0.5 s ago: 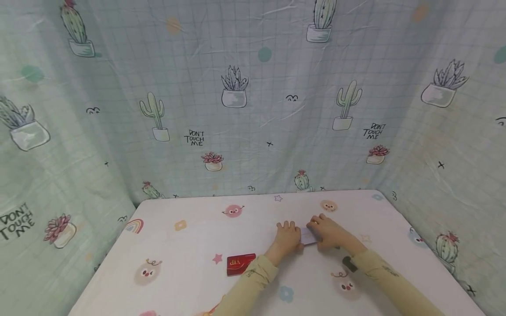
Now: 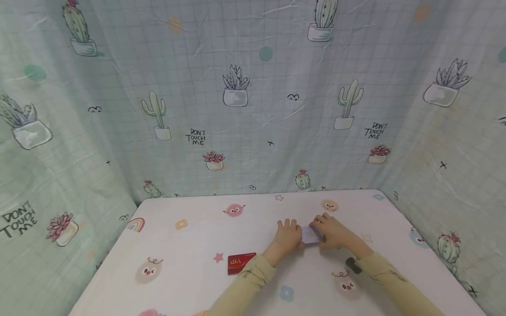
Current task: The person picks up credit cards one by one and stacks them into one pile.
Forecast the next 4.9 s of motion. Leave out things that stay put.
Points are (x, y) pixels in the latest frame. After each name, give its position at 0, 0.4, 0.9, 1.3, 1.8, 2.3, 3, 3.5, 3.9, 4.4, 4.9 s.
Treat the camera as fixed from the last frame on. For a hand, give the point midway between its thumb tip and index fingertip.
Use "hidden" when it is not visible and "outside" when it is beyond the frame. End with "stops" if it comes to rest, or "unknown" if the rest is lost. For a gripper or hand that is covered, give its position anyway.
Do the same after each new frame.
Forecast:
pale lavender card: (310, 235) (310, 235) (308, 236) (305, 237) (299, 240) (291, 246) (276, 253) (267, 256) (259, 259) (254, 262) (249, 264)
left hand: (299, 237) (298, 239) (296, 240) (292, 242) (288, 244) (280, 250) (266, 257) (256, 260) (249, 262) (244, 265) (239, 267)
right hand: (315, 235) (315, 236) (313, 237) (310, 236) (305, 241) (296, 246) (284, 254) (274, 257) (267, 260) (262, 262) (258, 264)

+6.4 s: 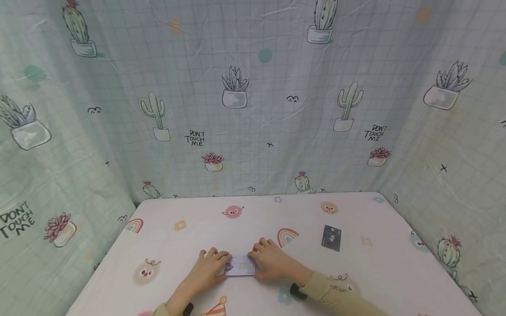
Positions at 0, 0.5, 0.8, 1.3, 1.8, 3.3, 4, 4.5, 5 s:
left hand: (227, 268) (228, 269) (228, 268) (228, 268) (228, 269) (239, 266) (261, 260) (283, 254) (305, 252)
right hand: (249, 267) (251, 266) (250, 267) (249, 267) (249, 268) (273, 260) (301, 249) (324, 236) (334, 234)

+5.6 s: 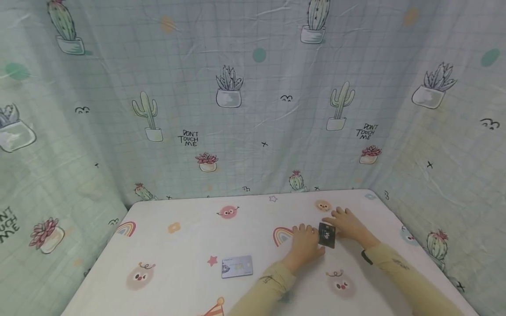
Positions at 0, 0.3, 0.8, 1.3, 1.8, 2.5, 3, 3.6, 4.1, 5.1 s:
left hand: (318, 241) (325, 239) (332, 250) (330, 249) (325, 247) (321, 246) (320, 245) (320, 244) (320, 244) (316, 244)
right hand: (330, 228) (327, 226) (327, 230) (329, 235) (335, 239) (333, 243) stops

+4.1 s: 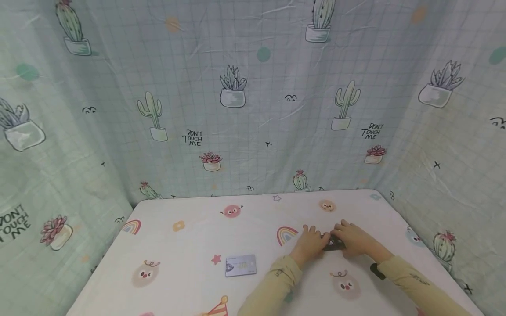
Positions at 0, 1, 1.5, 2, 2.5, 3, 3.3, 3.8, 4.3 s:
black VIP card: (334, 241) (331, 243) (326, 240) (321, 240) (314, 241) (310, 245) (307, 248) (299, 251) (287, 255)
left hand: (324, 244) (320, 244) (315, 243) (309, 242) (303, 243) (298, 247) (294, 250) (287, 255) (276, 259)
right hand: (337, 243) (335, 244) (332, 242) (325, 242) (320, 243) (315, 246) (312, 249) (306, 252) (293, 256)

